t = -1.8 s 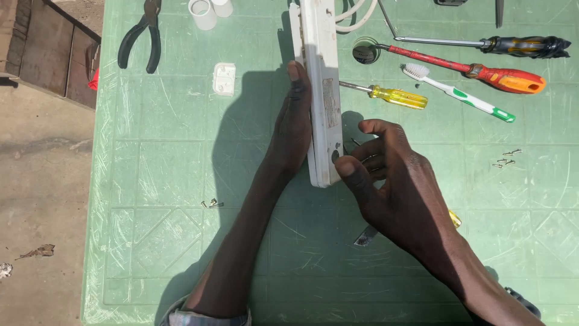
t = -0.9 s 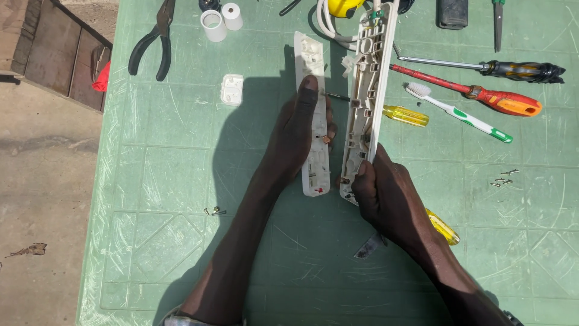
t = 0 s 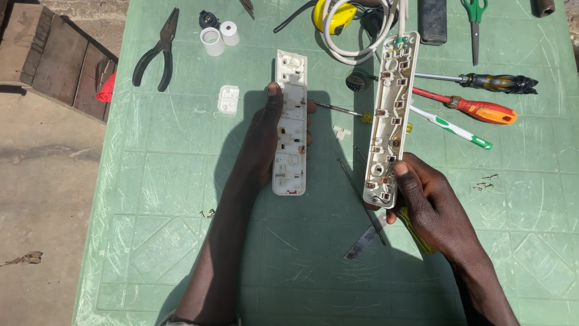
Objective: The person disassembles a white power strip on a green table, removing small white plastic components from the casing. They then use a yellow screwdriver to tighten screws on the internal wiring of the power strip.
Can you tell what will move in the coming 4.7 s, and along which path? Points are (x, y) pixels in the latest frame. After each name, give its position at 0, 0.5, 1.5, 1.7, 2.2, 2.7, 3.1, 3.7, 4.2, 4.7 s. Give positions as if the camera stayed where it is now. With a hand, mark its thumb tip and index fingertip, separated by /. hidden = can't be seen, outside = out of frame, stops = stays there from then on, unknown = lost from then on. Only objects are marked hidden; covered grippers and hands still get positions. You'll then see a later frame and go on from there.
white power strip cover: (290, 123) (286, 168) (278, 164) (278, 164) (280, 164) (282, 164) (281, 162) (281, 158) (283, 159) (286, 160)
white power strip base with wiring and cord: (392, 120) (364, 156) (381, 167) stops
small copper contact clip: (302, 149) (296, 194) (290, 187) (290, 187) (290, 187) (293, 184) (305, 178) (315, 167) (322, 161) (374, 127)
left hand: (272, 86)/(314, 112) (279, 135)/(280, 164) (270, 140)/(274, 135) (268, 139)/(274, 134) (269, 140)/(273, 137) (272, 140)/(276, 132) (270, 138)/(275, 130) (269, 137)/(275, 129) (271, 137)/(278, 128) (274, 138)/(284, 129)
right hand: (397, 165)/(380, 187) (357, 199)/(340, 201) (384, 200)/(397, 195) (327, 210)/(326, 203) (297, 193)/(293, 190) (298, 191)/(295, 186) (307, 179)/(310, 182) (319, 172)/(308, 164) (322, 168)/(315, 160) (375, 133)/(374, 124)

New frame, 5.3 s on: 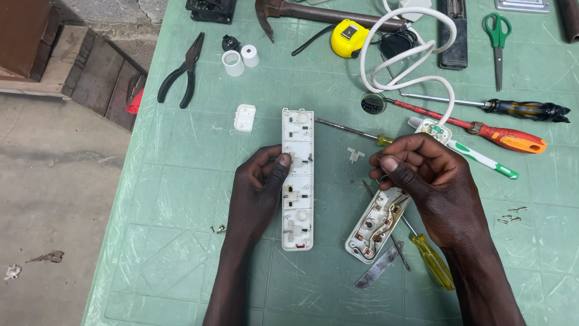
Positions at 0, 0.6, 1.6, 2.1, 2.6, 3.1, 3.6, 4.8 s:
small copper contact clip: (383, 157) (389, 154) (459, 186) (422, 199) (384, 207) (374, 207) (415, 201) (412, 207)
left hand: (289, 157)/(299, 148) (290, 158)/(301, 150) (295, 163)/(301, 158) (295, 164)/(295, 163) (294, 163)/(294, 172) (294, 164)/(293, 168) stops
right hand: (386, 164)/(387, 155) (391, 161)/(390, 153) (464, 188)/(452, 174) (429, 203)/(419, 190) (390, 211)/(386, 204) (382, 211)/(375, 208) (421, 200)/(406, 191) (419, 205)/(406, 203)

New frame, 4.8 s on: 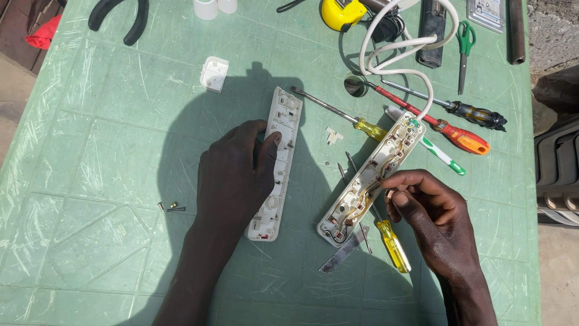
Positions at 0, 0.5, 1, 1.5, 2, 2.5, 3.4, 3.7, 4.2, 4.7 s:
small copper contact clip: (390, 193) (384, 197) (364, 196) (352, 192) (352, 190) (355, 192) (361, 188) (351, 189) (349, 191) (351, 196)
right hand: (397, 191)/(383, 188) (390, 196)/(372, 191) (366, 201)/(368, 191) (357, 198)/(357, 191) (357, 199)/(356, 190) (355, 199)/(359, 189) (360, 195)/(361, 183) (355, 197)/(356, 188) (352, 196)/(353, 188) (358, 195)/(360, 187)

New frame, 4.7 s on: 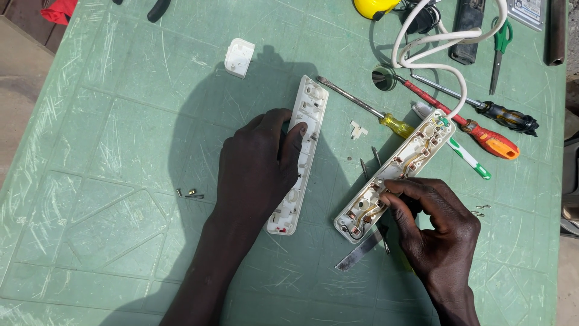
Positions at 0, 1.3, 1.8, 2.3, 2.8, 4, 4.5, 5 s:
white power strip base with wiring and cord: (394, 176) (389, 177) (380, 196) (338, 206) (339, 205) (334, 210) (350, 196) (337, 190)
small white T-shaped plastic shutter: (357, 129) (357, 129) (357, 129) (357, 129) (357, 129) (359, 128) (439, 147) (501, 153)
left hand: (299, 126)/(293, 127) (292, 132)/(289, 115) (301, 138)/(293, 115) (316, 160)/(303, 121) (351, 242)/(339, 196) (336, 246)/(313, 206) (347, 230)/(332, 196) (340, 227)/(317, 200)
right hand: (384, 195)/(387, 187) (436, 158)/(436, 159) (425, 178)/(430, 167) (372, 188)/(385, 181) (352, 202)/(371, 198) (358, 153)/(366, 137) (461, 138)/(442, 148) (535, 145)/(503, 152)

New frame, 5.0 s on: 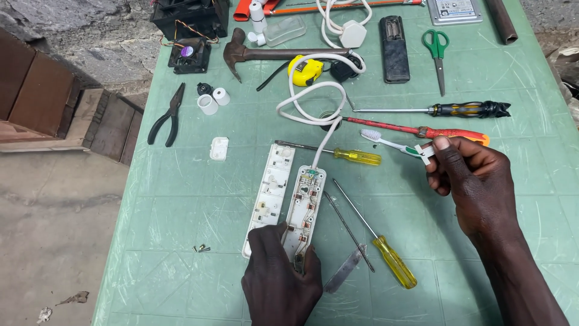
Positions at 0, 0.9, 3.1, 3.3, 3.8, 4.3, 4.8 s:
white power strip base with wiring and cord: (301, 222) (300, 229) (266, 240) stops
small white T-shaped plastic shutter: (424, 153) (558, 173) (542, 180) (453, 174) hidden hidden hidden
left hand: (309, 251)/(284, 234) (303, 258)/(283, 234) (241, 246)/(221, 226) (246, 243)/(225, 219) (241, 242)/(223, 219) (241, 240)/(226, 217) (242, 239)/(228, 217)
right hand: (438, 139)/(422, 152) outside/(564, 174) (540, 182)/(530, 184) (466, 179)/(459, 153) (297, 185)/(297, 185) (270, 197)/(263, 183) (266, 194)/(262, 186)

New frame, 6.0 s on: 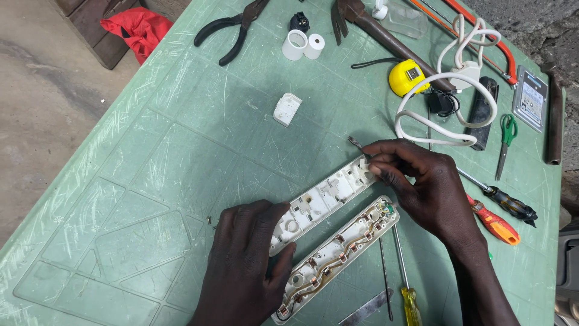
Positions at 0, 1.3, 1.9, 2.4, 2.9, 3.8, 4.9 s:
small white T-shaped plastic shutter: (365, 168) (220, 168) stops
small brass pin and screw: hidden (219, 221) (219, 221) (243, 196) (269, 168) (294, 30) hidden
left hand: (291, 241)/(285, 206) (224, 181)/(227, 158) (137, 233)/(138, 203) (170, 239)/(167, 220) (174, 230)/(177, 215) (210, 238)/(213, 223) (210, 224)/(207, 218)
right hand: (373, 166)/(365, 153) (382, 225)/(377, 211) (238, 244)/(229, 227) (228, 229)/(234, 229) (280, 179)/(270, 174) (298, 24)/(294, 24) (371, 219)/(367, 203)

